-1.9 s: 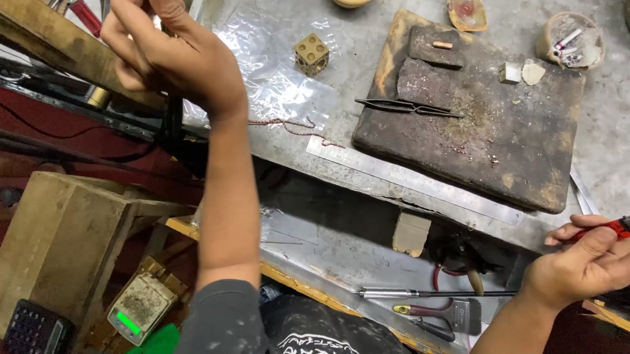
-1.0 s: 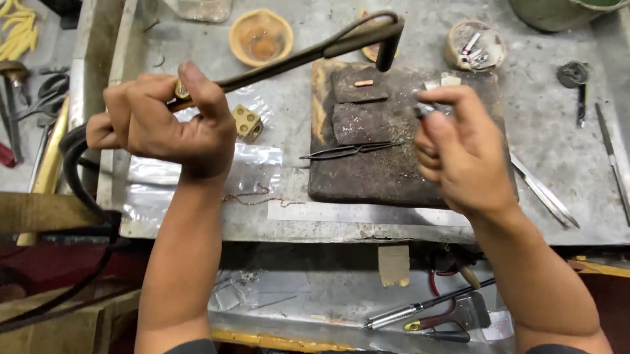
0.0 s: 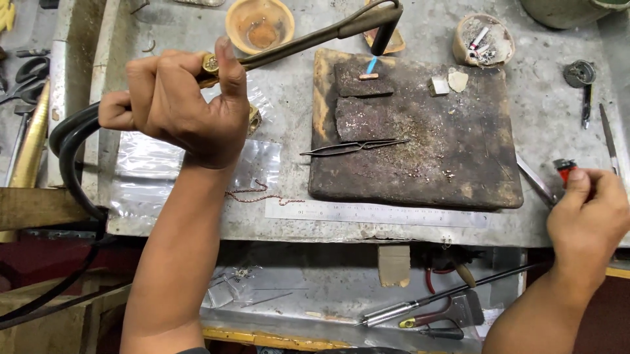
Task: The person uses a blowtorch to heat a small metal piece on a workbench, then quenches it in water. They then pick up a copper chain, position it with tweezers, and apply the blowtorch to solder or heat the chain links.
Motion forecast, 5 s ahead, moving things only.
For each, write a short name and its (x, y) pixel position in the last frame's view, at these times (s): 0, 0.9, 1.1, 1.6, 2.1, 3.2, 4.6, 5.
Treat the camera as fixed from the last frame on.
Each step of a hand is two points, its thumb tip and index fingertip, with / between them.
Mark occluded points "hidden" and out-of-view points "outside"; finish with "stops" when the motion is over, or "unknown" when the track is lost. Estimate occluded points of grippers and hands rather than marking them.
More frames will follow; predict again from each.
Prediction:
red lighter: (568, 174) (553, 175) stops
left hand: (218, 46)/(204, 76) (231, 41)/(214, 72) (223, 39)/(207, 73) (226, 42)/(211, 70) (233, 43)/(215, 72) (230, 42)/(215, 75) (229, 34)/(210, 72) (224, 33)/(207, 72)
right hand: (581, 173)/(577, 178) (567, 176)/(566, 178) (566, 174)/(565, 179) stops

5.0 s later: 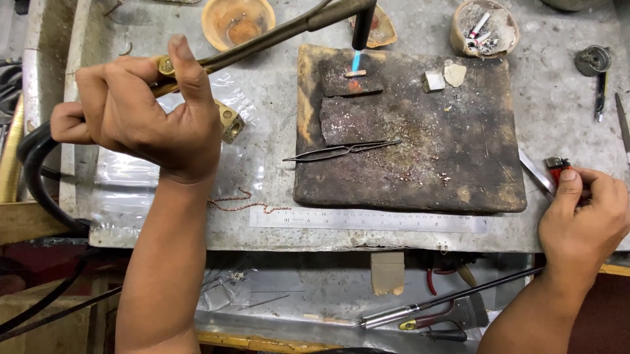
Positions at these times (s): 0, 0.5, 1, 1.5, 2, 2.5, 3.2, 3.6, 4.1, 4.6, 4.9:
brass blowtorch: (246, 50) (251, 51) (241, 49) (221, 54) (256, 50) (244, 48) (256, 51) (243, 48) (254, 51) (246, 50) (236, 48)
left hand: (175, 39)/(167, 81) (182, 39)/(171, 81) (168, 41)/(165, 78) (152, 47)/(157, 87) (189, 46)/(180, 82) (182, 39)/(171, 86) (200, 43)/(186, 86) (179, 40)/(169, 82) (197, 43)/(184, 87) (180, 40)/(173, 85) (166, 38)/(164, 84)

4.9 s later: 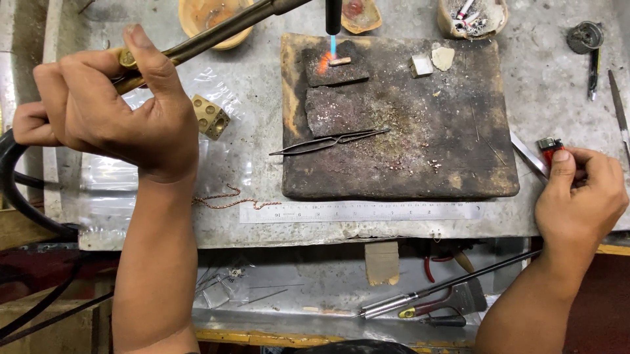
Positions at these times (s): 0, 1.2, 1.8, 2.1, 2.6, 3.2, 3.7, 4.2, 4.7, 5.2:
brass blowtorch: (205, 40) (219, 42) (222, 41) (221, 42) (209, 41) (199, 41) (193, 48) (145, 83) (171, 64) (217, 43)
red lighter: (551, 151) (549, 152) (549, 151) (549, 151) (548, 152) (547, 156) (555, 165) (556, 156) stops
long steel tweezers: (529, 156) (529, 156) (529, 156) (529, 156) (529, 156) (529, 156) (529, 156) (622, 178) outside (532, 36)
left hand: (125, 31)/(131, 81) (136, 34)/(141, 77) (149, 33)/(143, 75) (149, 33)/(144, 79) (128, 30)/(131, 76) (118, 44)/(121, 87) (107, 54)/(120, 87) (77, 99)/(108, 115) (94, 79)/(114, 105) (136, 38)/(144, 83)
right hand: (566, 155)/(565, 154) (564, 154)/(563, 155) (564, 152)/(564, 155) (563, 154)/(564, 153) (564, 156)/(564, 152) (555, 149)/(570, 167) (543, 160)/(553, 163) (629, 169)/outside outside (466, 64)/(478, 43)

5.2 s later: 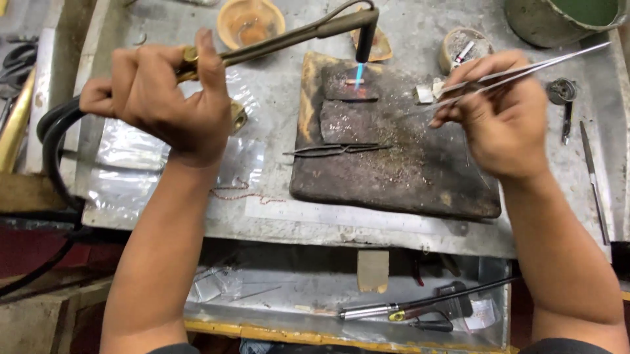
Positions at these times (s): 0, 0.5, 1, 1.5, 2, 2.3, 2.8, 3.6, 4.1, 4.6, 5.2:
brass blowtorch: (261, 47) (265, 53) (260, 53) (260, 46) (268, 45) (258, 45) (257, 46) (260, 47) (253, 43) (261, 43) (274, 42)
long steel tweezers: (517, 74) (451, 114) (440, 117) (480, 74) (496, 65) (499, 65) (509, 65) (505, 67) (499, 67) (511, 66) (525, 66)
left hand: (199, 32)/(191, 71) (205, 29)/(193, 69) (199, 34)/(185, 80) (206, 30)/(188, 76) (216, 29)/(196, 69) (203, 30)/(183, 70) (204, 27)/(186, 68) (205, 29)/(188, 71) (194, 27)/(180, 69) (207, 27)/(188, 69) (219, 30)/(197, 63)
right hand: (462, 95)/(474, 79) (407, 151)/(421, 136) (400, 153)/(413, 139) (472, 91)/(488, 85) (483, 70)/(485, 70) (484, 70)/(488, 70) (483, 70)/(485, 69) (483, 69)/(485, 69) (484, 69)/(486, 69) (483, 68)/(484, 67) (480, 70)/(481, 68)

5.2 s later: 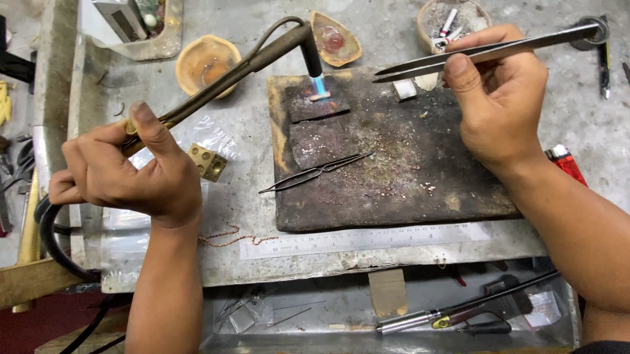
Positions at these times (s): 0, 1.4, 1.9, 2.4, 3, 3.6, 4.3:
brass blowtorch: (207, 94) (200, 97) (200, 96) (197, 100) (197, 101) (195, 100) (201, 103)
left hand: (136, 108)/(136, 140) (127, 106)/(130, 140) (123, 106)/(127, 139) (126, 107)/(136, 146) (128, 106)/(136, 144) (126, 106)/(134, 137) (137, 109)/(141, 147)

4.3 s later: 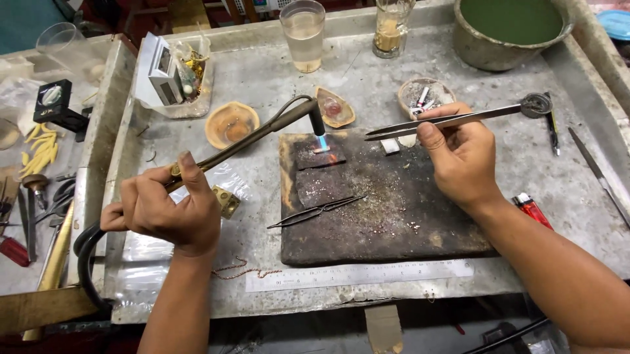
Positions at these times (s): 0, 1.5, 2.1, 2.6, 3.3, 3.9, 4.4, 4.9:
brass blowtorch: (228, 151) (156, 194) (63, 247) (98, 232) outside (65, 201) (7, 205) (7, 205)
long steel tweezers: (443, 122) (444, 119) (444, 118) (443, 117) (437, 118) (439, 115) (375, 108) (369, 109)
left hand: (181, 154)/(177, 184) (170, 158)/(171, 177) (160, 156)/(165, 184) (176, 156)/(177, 180) (31, 184)/(26, 192) (111, 193)/(106, 209) (111, 156)/(99, 168) (116, 157)/(109, 166)
right hand: (422, 125)/(423, 121) (427, 118)/(428, 114) (430, 115)/(437, 111) (425, 115)/(433, 111) (428, 115)/(433, 110) (430, 111)/(432, 108) (355, 121)/(356, 114) (353, 121)/(353, 117)

